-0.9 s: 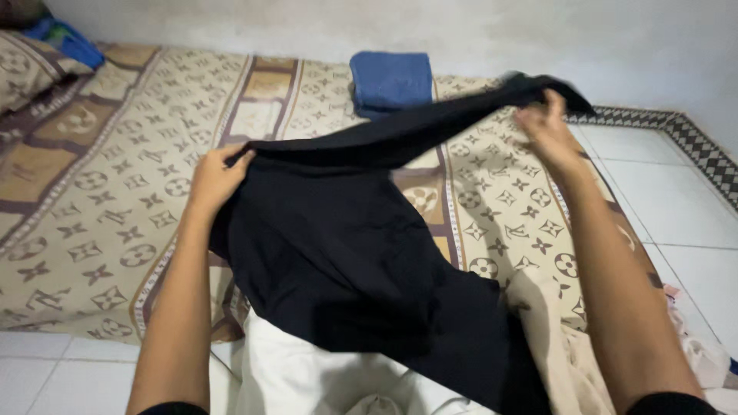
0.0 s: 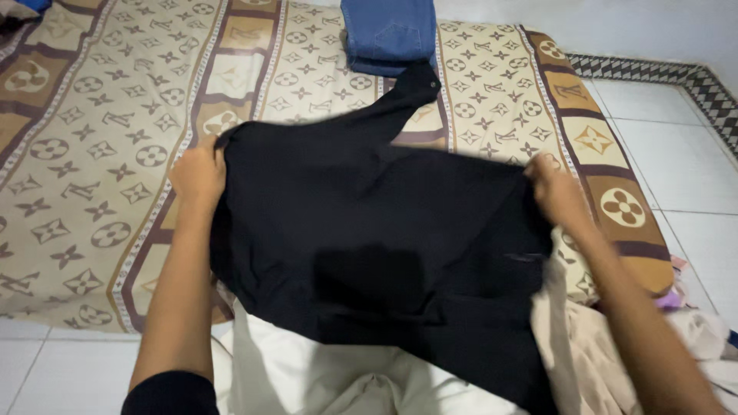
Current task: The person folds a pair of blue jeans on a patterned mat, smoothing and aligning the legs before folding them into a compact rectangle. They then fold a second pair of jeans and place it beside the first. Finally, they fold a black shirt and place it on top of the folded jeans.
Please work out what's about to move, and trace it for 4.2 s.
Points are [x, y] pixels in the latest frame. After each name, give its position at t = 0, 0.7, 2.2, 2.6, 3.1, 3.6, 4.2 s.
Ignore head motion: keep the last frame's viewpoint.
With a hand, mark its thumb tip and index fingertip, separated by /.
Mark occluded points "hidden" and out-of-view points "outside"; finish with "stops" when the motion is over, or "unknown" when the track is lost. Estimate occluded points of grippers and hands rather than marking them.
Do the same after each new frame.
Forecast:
black long-sleeved shirt: [381, 236] [388, 163] [383, 204] [380, 208] [386, 201] [395, 185] [387, 171]
left hand: [220, 149]/[213, 141] [295, 137]/[289, 131] [256, 263]/[252, 273] [277, 312]/[263, 307] [252, 255]/[214, 220] [293, 94]/[281, 101] [287, 78]/[279, 75]
right hand: [539, 174]/[532, 167] [501, 163]/[515, 148] [548, 259]/[544, 260] [536, 281]/[545, 288] [559, 241]/[561, 248] [491, 116]/[497, 125] [485, 108]/[492, 109]

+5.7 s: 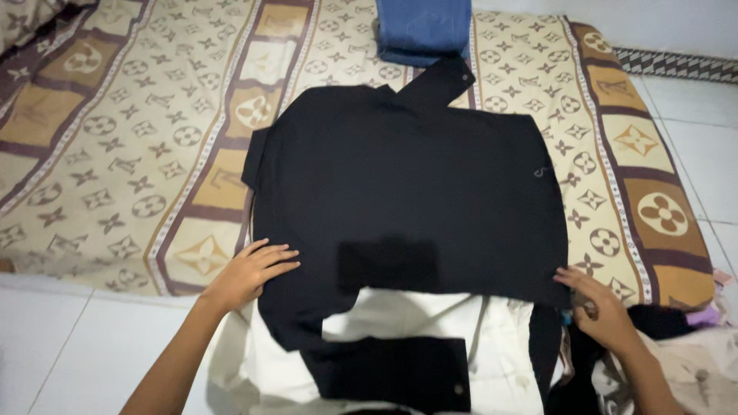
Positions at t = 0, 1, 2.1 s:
black long-sleeved shirt: [406, 202] [399, 182] [403, 151]
left hand: [258, 287]/[296, 265] [246, 225]/[265, 209] [289, 173]/[277, 151]
right hand: [579, 309]/[560, 279] [586, 241]/[578, 238] [424, 325]/[429, 319]

